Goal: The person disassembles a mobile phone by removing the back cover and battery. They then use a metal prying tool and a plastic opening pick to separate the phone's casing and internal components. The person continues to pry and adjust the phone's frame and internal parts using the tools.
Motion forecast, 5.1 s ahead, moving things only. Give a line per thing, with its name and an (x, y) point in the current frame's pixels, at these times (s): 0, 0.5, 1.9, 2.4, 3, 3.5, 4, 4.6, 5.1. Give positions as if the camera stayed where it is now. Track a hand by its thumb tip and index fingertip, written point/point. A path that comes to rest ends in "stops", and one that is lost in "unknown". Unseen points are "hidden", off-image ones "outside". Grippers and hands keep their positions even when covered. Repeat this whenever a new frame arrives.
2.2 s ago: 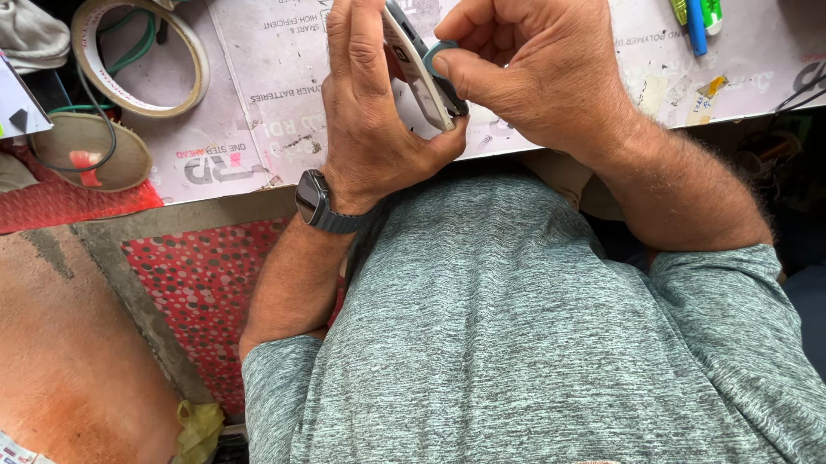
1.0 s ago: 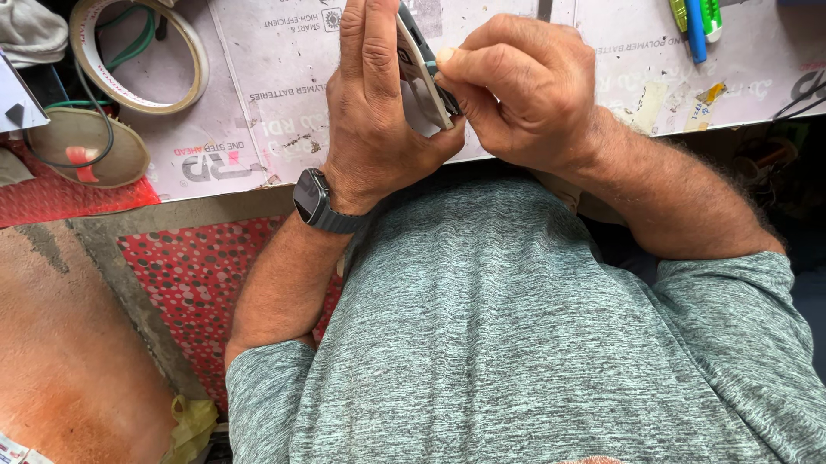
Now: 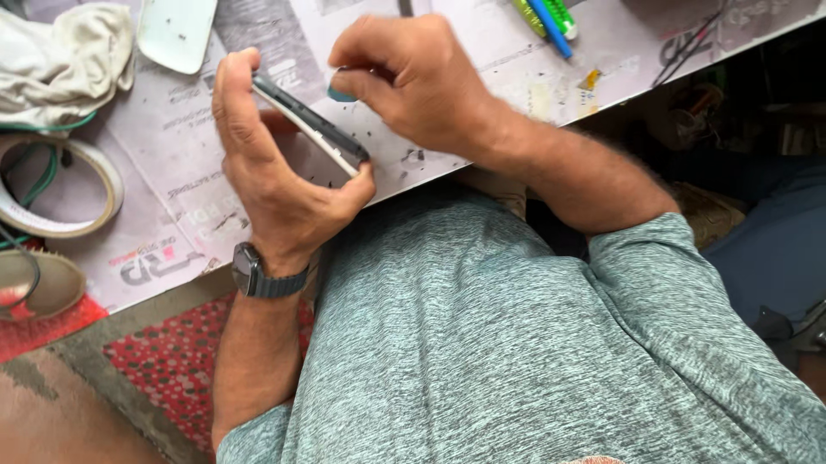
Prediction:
black and white mobile phone: (310, 121) (314, 129) (311, 138) (307, 129) (304, 136) (293, 127) (295, 123) (298, 124) (289, 123)
blue plastic opening pick: (341, 92) (348, 46) stops
yellow-handled screwdriver: hidden hidden hidden hidden (434, 136) (346, 136) (333, 172) (341, 195) (334, 207)
lime green precision screwdriver: (530, 18) outside (482, 45) (440, 50) stops
left hand: (364, 154)/(239, 68) (369, 166)/(247, 72) (359, 175)/(259, 79) (354, 165)/(256, 66) (360, 168)/(226, 99) (346, 162)/(209, 93) (351, 151)/(215, 87) (351, 153)/(225, 86) (357, 156)/(218, 84)
right hand: (335, 80)/(342, 66) (520, 3)/outside (501, 26)/(514, 14) unknown

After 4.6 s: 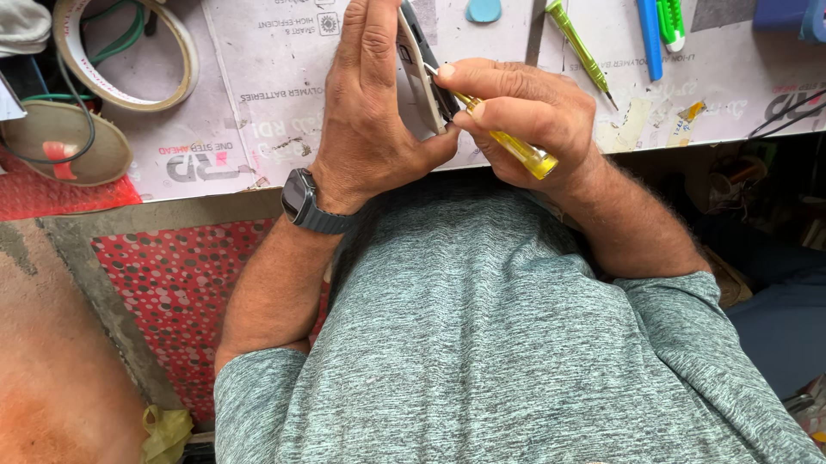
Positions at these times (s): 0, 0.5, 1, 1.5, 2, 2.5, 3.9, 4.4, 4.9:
yellow-handled screwdriver: (503, 135) (489, 145) (525, 116) (525, 93) (523, 104) (496, 120) outside (591, 3) (591, 3)
left hand: (451, 116)/(386, 0) (460, 120)/outside (457, 113)/outside (457, 108)/outside (459, 110)/outside (480, 112)/outside (461, 133)/outside (465, 138)/outside (386, 75)/outside
right hand: (452, 120)/(480, 108) (441, 121)/(469, 114) (473, 116)/(501, 98) (471, 99)/(502, 69) (466, 107)/(499, 79) (440, 105)/(478, 88) (530, 25)/(557, 17) (438, 104)/outside (436, 105)/(418, 5)

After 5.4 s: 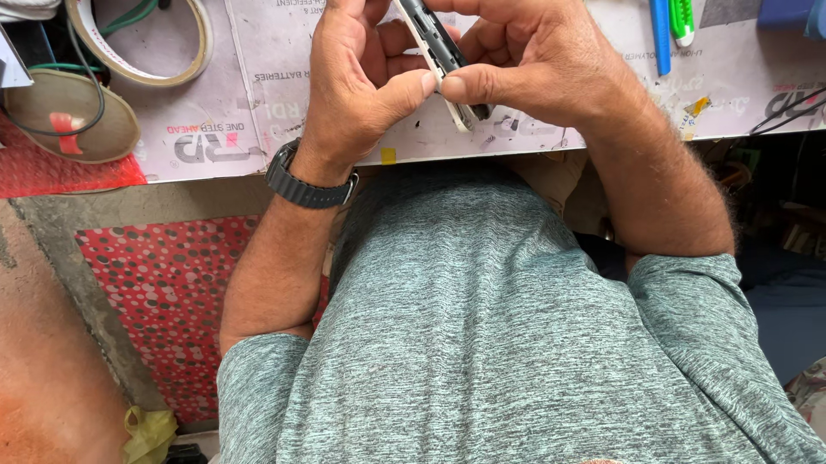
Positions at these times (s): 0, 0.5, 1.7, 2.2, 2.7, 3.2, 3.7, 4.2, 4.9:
black and white mobile phone: (443, 57) (444, 59) (426, 66) (425, 72) (419, 74) (423, 68) (422, 72) (430, 73) (438, 54)
flat metal prying blade: (565, 5) (565, 5) (565, 5) (565, 5) (565, 5) (555, 29) (521, 101) (489, 150) (545, 130)
lime green precision screwdriver: (594, 42) (594, 42) (594, 42) (594, 42) hidden hidden hidden (647, 14) (647, 14)
left hand: (427, 73)/outside (435, 56)/outside (416, 60)/outside (418, 67)/outside (413, 69)/outside (414, 66)/(402, 10) (413, 71)/(402, 3) (423, 69)/(407, 2) (447, 51)/outside

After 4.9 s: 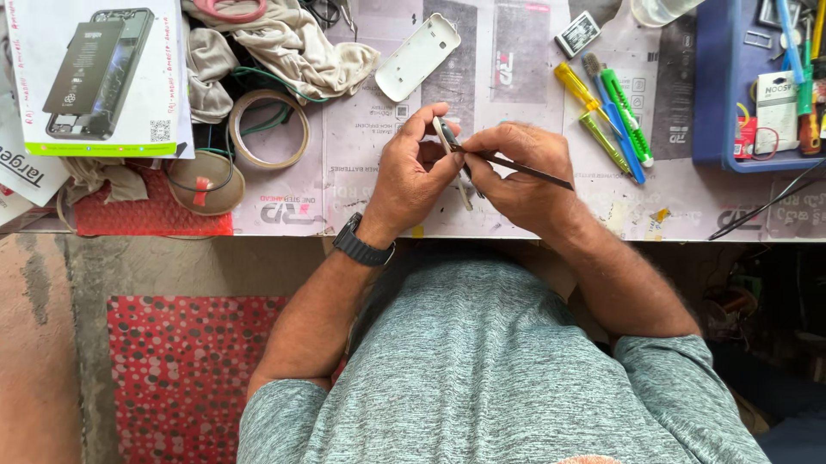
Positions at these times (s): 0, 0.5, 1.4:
flat metal prying blade: (519, 168) (527, 159) (505, 156)

